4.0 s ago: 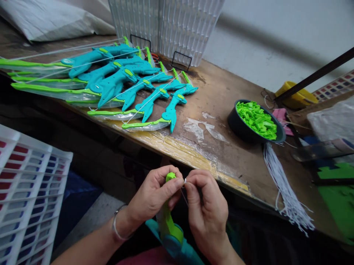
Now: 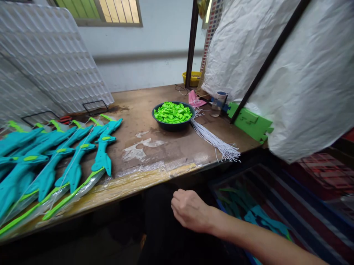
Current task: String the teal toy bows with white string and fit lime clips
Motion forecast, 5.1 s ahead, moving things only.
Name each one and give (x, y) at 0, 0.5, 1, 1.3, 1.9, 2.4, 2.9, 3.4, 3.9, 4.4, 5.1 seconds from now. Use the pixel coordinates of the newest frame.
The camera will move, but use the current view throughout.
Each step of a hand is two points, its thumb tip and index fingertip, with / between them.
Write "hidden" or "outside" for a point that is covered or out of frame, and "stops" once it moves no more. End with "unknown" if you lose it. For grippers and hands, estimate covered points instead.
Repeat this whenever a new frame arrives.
teal toy bow with lime limbs: hidden hidden (137, 165) (152, 169) (157, 214) (165, 205) (158, 203) (163, 201) (163, 206) (159, 207) (161, 214)
small lime clip: hidden hidden hidden hidden hidden hidden (152, 148) (166, 205) (168, 210) (163, 211) (162, 220)
right hand: (174, 205)/(178, 210) (170, 212)/(174, 214) (155, 188)/(145, 198) (159, 207)/(158, 198) (166, 173)/(173, 176) (163, 116)/(165, 117) (152, 151)/(151, 147) (165, 210)/(163, 201) (163, 219)/(168, 206) (168, 219)/(159, 203) (161, 221)/(160, 190)

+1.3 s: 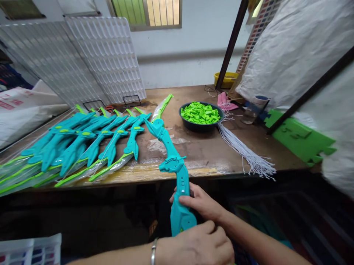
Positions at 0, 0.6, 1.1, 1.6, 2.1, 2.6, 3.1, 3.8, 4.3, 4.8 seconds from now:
teal toy bow with lime limbs: (174, 163) (173, 206) (181, 200) (175, 196) (179, 196) (179, 200) (176, 200) (176, 207) (179, 210) (182, 212)
small lime clip: hidden hidden hidden (176, 144) (183, 200) (184, 205) (180, 205) (177, 213) (180, 217) (182, 221)
left hand: (230, 262)/(224, 256) (165, 198)/(173, 193) (174, 194)/(179, 193) (172, 199)/(176, 189) (180, 203)/(183, 188) (181, 209)/(183, 191) (179, 210)/(177, 187) (181, 221)/(181, 198) (186, 223)/(186, 204) (183, 226)/(178, 227)
right hand: (177, 199)/(175, 191) (187, 170)/(192, 175) (189, 116)/(190, 117) (176, 147)/(175, 143) (181, 205)/(181, 196) (178, 212)/(184, 202) (184, 214)/(176, 196) (176, 213)/(179, 185) (176, 218)/(176, 200) (179, 219)/(189, 214)

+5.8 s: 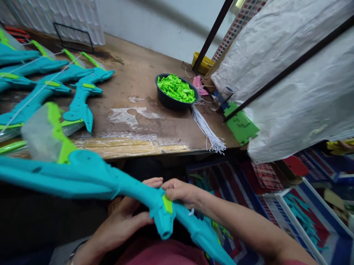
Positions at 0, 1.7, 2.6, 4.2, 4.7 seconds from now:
teal toy bow with lime limbs: (162, 207) (156, 179) (147, 171) (144, 129) (142, 127)
left hand: (156, 216)/(161, 186) (150, 179)/(153, 176) (142, 173)/(146, 167) (138, 129)/(137, 131) (138, 128)/(139, 126)

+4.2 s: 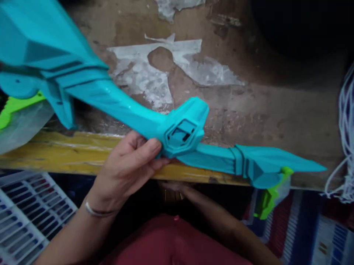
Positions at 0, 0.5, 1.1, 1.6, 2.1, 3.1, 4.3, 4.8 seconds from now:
teal toy bow with lime limbs: (181, 132) (178, 125) (172, 128) (169, 125) (172, 130) (176, 160) outside (186, 264)
left hand: (165, 140)/(165, 132) (168, 127)/(171, 121) (171, 133)/(168, 119) (170, 136)/(166, 116) (172, 149)/(179, 117) (159, 189)/(180, 130) outside/(181, 236) outside/(182, 226)
right hand: (160, 182)/(161, 178) (161, 184)/(163, 175) (207, 257)/(202, 242) unknown

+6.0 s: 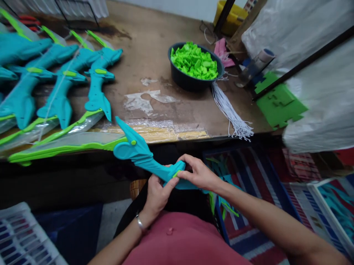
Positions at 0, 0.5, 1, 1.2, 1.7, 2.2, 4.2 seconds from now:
teal toy bow with lime limbs: (175, 172) (180, 179) (167, 183) (161, 185) (162, 188) (169, 198) hidden
small lime clip: hidden hidden (167, 186) (162, 191) (162, 193) (169, 205) hidden
small lime clip: (176, 174) (184, 171) hidden hidden hidden hidden hidden
white bow string: hidden hidden hidden hidden (167, 170) (177, 178) (190, 126)
left hand: (178, 176)/(173, 167) (164, 185)/(174, 160) (162, 171)/(164, 164) (158, 173)/(158, 159) (163, 182)/(172, 164) (171, 195)/(178, 177) unknown
right hand: (177, 173)/(177, 168) (185, 201)/(180, 197) (231, 119)/(227, 120) (231, 118)/(230, 119) (191, 213)/(197, 220) (179, 130)/(175, 131) (194, 125)/(191, 127)

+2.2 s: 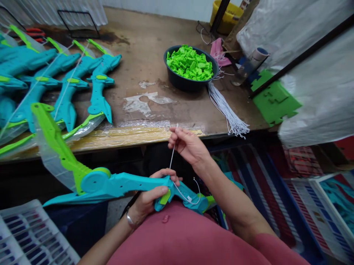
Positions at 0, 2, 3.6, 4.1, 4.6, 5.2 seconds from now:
teal toy bow with lime limbs: (165, 191) hidden (157, 167) (168, 194) (155, 205) (112, 205)
small lime clip: (165, 197) hidden (158, 173) hidden hidden hidden
white bow string: (172, 173) (187, 125) (207, 166) (193, 164) (166, 159) (101, 189)
right hand: (173, 129)/(170, 131) (190, 125)/(187, 127) (226, 157)/(226, 159) unknown

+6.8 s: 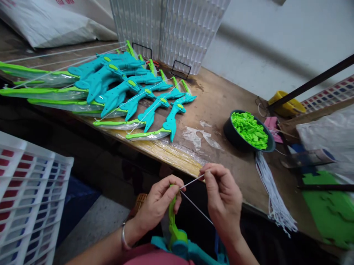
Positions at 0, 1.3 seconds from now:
teal toy bow with lime limbs: (194, 253) (207, 255)
white bow string: (196, 206) outside
left hand: (179, 187)/(183, 191) (185, 196)/(187, 200)
right hand: (211, 175)/(207, 180) (187, 196)/(194, 195)

